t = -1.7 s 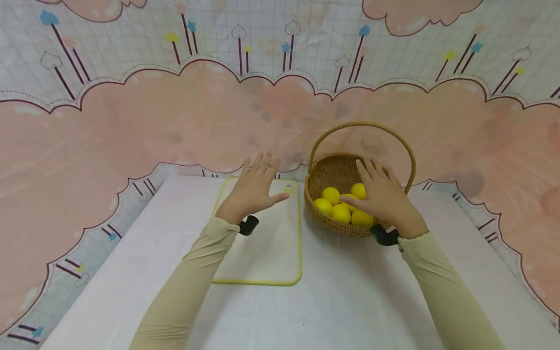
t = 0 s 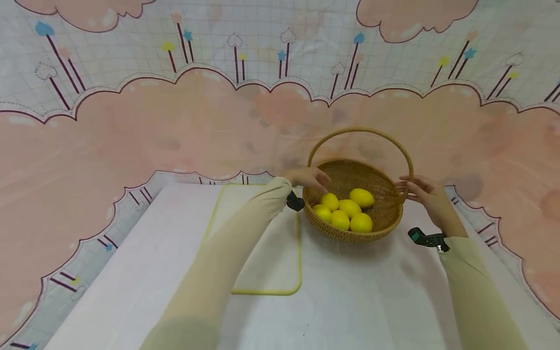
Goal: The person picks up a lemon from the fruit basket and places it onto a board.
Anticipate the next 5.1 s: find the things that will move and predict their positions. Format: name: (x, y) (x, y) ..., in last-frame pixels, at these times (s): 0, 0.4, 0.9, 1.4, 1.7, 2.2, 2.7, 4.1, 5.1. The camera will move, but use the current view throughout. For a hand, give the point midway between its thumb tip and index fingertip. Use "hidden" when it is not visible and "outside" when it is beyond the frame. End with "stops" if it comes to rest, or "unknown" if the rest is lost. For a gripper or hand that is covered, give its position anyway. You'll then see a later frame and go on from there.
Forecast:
yellow lemon: (321, 213) (321, 213) (321, 213) (321, 213) (321, 213) (325, 214) (325, 214) (342, 218) (357, 226)
left hand: (324, 187) (329, 188) (331, 199) (328, 202) (324, 208) (321, 210) (321, 212) (344, 212) (348, 221)

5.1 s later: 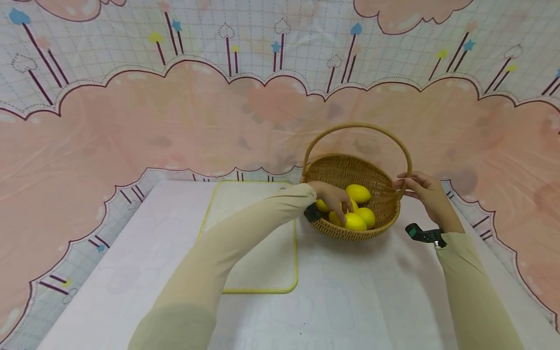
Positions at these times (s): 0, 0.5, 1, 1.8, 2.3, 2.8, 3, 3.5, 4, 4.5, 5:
yellow lemon: (353, 223) (354, 223) (354, 221) (356, 223) (358, 223) (357, 223) (357, 221) (355, 218) (353, 205) (350, 189) (316, 182)
left hand: (345, 217) (352, 220) (346, 217) (349, 221) (352, 224) (350, 222) (351, 222) (351, 218) (349, 204) (343, 186) (311, 179)

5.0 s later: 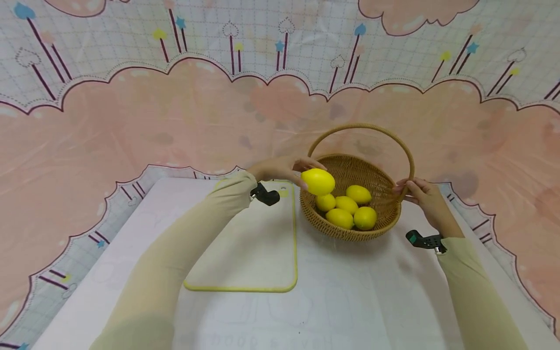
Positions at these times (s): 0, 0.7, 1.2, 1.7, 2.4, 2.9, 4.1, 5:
yellow lemon: (318, 182) (276, 176) (274, 182) (274, 192) (271, 195) stops
left hand: (312, 179) (269, 174) (268, 182) (267, 190) (266, 194) (267, 195) (264, 195) (281, 174)

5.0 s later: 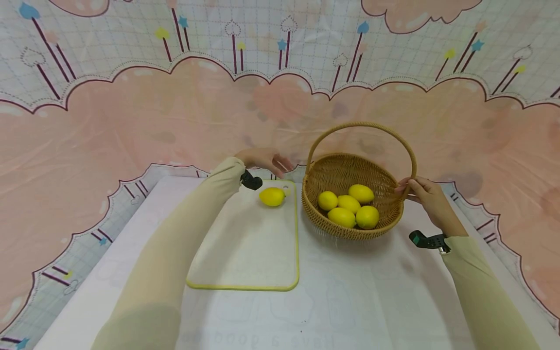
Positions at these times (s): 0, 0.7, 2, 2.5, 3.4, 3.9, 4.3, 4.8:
left hand: (284, 173) (327, 179) (332, 192) (331, 200) (336, 204) (342, 213) (342, 216) (341, 218)

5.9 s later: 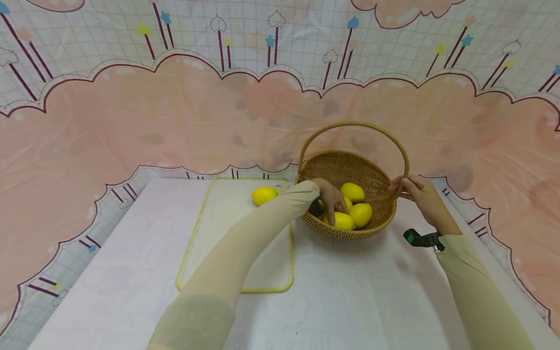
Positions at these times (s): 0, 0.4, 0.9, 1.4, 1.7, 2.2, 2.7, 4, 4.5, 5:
yellow lemon: (341, 222) (341, 221) (341, 219) (339, 217) (342, 213) (345, 195) (341, 180) (274, 191) (262, 207) (262, 215)
left hand: (336, 220) (335, 219) (337, 219) (336, 218) (340, 212) (342, 194) (338, 180) (270, 191) (256, 206) (258, 214)
right hand: (389, 182) (388, 182) (389, 182) (389, 182) (389, 182) (389, 182) (387, 178) (391, 169) stops

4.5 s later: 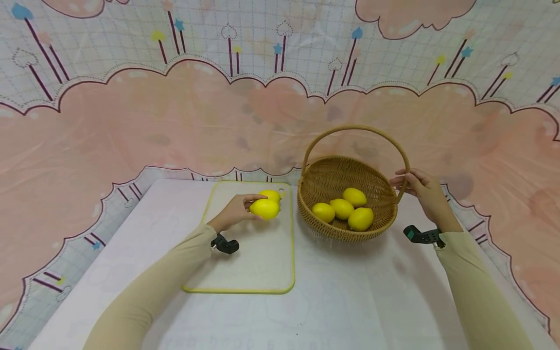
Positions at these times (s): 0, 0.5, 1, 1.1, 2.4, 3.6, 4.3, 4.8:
left hand: (260, 208) (261, 216) (260, 217) (260, 217) (258, 215) (255, 201) (294, 176) (335, 180)

